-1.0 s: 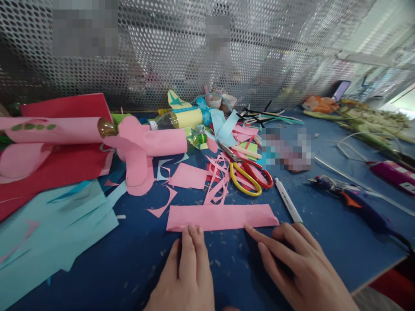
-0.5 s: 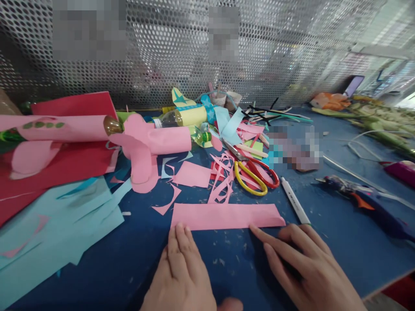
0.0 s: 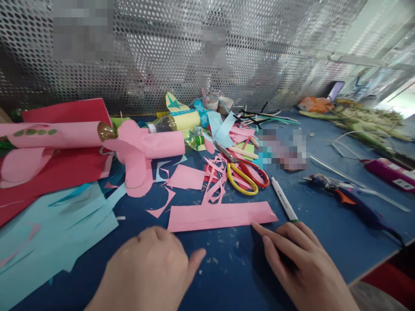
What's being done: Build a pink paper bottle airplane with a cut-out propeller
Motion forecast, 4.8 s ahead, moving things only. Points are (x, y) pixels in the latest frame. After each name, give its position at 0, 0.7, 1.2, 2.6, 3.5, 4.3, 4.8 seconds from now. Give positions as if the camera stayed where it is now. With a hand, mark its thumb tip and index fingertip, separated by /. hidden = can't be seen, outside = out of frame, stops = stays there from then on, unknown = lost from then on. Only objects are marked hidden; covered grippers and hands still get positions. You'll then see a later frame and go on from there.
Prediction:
folded pink paper strip: (222, 216) (225, 207) (213, 186) (232, 161) (220, 171) (225, 167) (225, 164)
right hand: (265, 239)/(252, 225) (265, 216)/(267, 195) (239, 193)/(228, 188) (211, 179)/(211, 184) (207, 182)/(207, 191) (207, 190)/(202, 183) (205, 192)/(202, 190)

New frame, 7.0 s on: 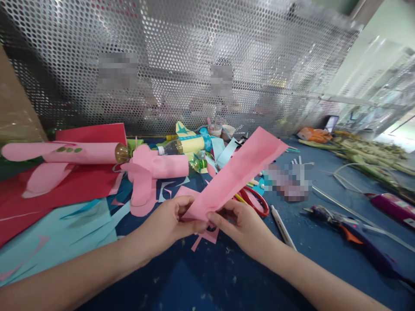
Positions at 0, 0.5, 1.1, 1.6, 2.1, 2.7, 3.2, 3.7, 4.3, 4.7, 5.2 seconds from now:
folded pink paper strip: (233, 175) (222, 178) (208, 200) (208, 213) (205, 222) (209, 212) (207, 212) (204, 220) (206, 223) (210, 212) (207, 215)
left hand: (212, 224)/(211, 212) (211, 233)/(211, 220) (216, 232)/(216, 218) (207, 233)/(212, 227) (214, 251)/(219, 230) (214, 223)/(219, 237) (213, 232)/(214, 228) (215, 238)/(214, 224) (221, 236)/(216, 234) (217, 233)/(215, 231) (212, 230)/(209, 225)
right hand: (207, 215)/(209, 220) (207, 207)/(215, 218) (209, 211)/(217, 217) (223, 218)/(214, 204) (217, 217)/(215, 207) (217, 210)/(215, 208) (215, 217)/(221, 216) (219, 210)/(219, 201) (216, 213)/(217, 197) (242, 180)/(243, 164) (240, 179)/(243, 176)

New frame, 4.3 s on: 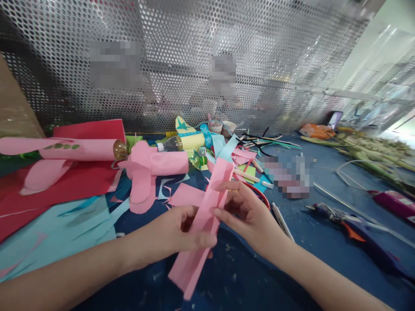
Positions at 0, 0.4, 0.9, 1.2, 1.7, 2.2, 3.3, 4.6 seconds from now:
folded pink paper strip: (206, 221) (210, 209) (207, 212) (207, 209) (205, 215) (202, 222) (208, 217) (205, 228)
left hand: (220, 234)/(215, 232) (216, 231)/(215, 228) (212, 228)/(209, 223) (216, 234)/(212, 223) (213, 224)/(211, 229) (216, 248)/(214, 244) (214, 237)/(215, 243) (221, 245)/(220, 246)
right hand: (216, 211)/(216, 194) (243, 177)/(244, 161) (241, 176)/(244, 173) (238, 179)/(239, 171) (212, 207)/(215, 220) (208, 220)/(212, 226) (203, 223)/(214, 231) (213, 227)/(223, 228)

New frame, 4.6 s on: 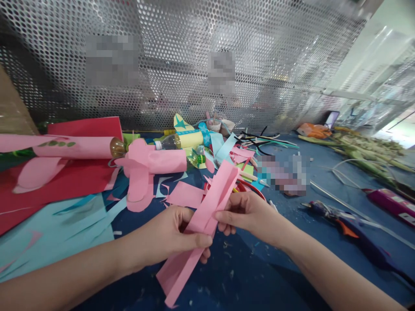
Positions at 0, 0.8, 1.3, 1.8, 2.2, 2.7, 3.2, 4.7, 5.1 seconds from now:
folded pink paper strip: (202, 225) (199, 234) (200, 241) (196, 249) (195, 245) (199, 236) (209, 222) (208, 199) (215, 190)
left hand: (219, 242)/(217, 243) (220, 234)/(219, 244) (224, 240)/(221, 244) (224, 246)/(216, 259) (221, 230)/(216, 248) (222, 239)/(219, 255) (223, 242)/(220, 258) (221, 244)/(218, 245) (224, 250)/(218, 251)
right hand: (211, 225)/(220, 225) (208, 223)/(219, 229) (212, 216)/(230, 223) (221, 194)/(233, 205) (217, 200)/(221, 214) (217, 195)/(224, 202) (226, 186)/(232, 197) (211, 205)/(218, 216) (213, 200)/(222, 213)

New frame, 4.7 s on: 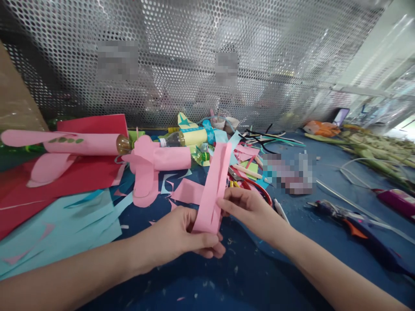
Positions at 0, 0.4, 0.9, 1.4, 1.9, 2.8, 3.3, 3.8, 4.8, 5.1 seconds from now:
folded pink paper strip: (213, 195) (219, 186) (236, 179) (233, 166) (179, 143) (177, 150) (178, 154) (191, 141) (214, 194) (221, 207)
left hand: (226, 239)/(222, 241) (229, 245)/(223, 246) (196, 178)/(194, 186) (127, 118)/(140, 130) (139, 156)/(139, 146) (132, 161)/(140, 157) (131, 161)/(140, 157) (171, 154)/(176, 131) (221, 209)/(224, 206) (221, 228)/(226, 219)
right hand: (216, 201)/(222, 212) (218, 196)/(226, 210) (222, 189)/(223, 194) (215, 171)/(219, 175) (167, 144)/(166, 146) (169, 156)/(172, 156) (183, 153)/(185, 153) (207, 124)/(224, 146) (223, 176)/(222, 179) (237, 161)/(236, 165)

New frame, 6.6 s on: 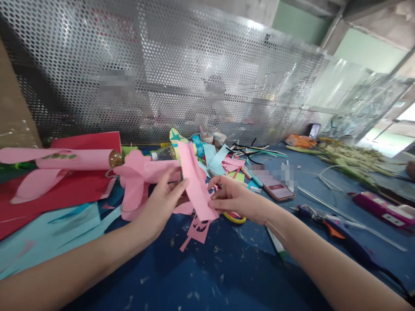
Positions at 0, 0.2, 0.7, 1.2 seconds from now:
folded pink paper strip: (196, 183) (209, 180) (191, 201) (192, 188)
left hand: (192, 179)/(185, 169) (184, 183)/(192, 150) (206, 180)/(209, 186) (205, 190)/(202, 188)
right hand: (207, 207)/(210, 192) (219, 202)/(218, 197) (213, 194)/(205, 193) (196, 203)/(204, 203)

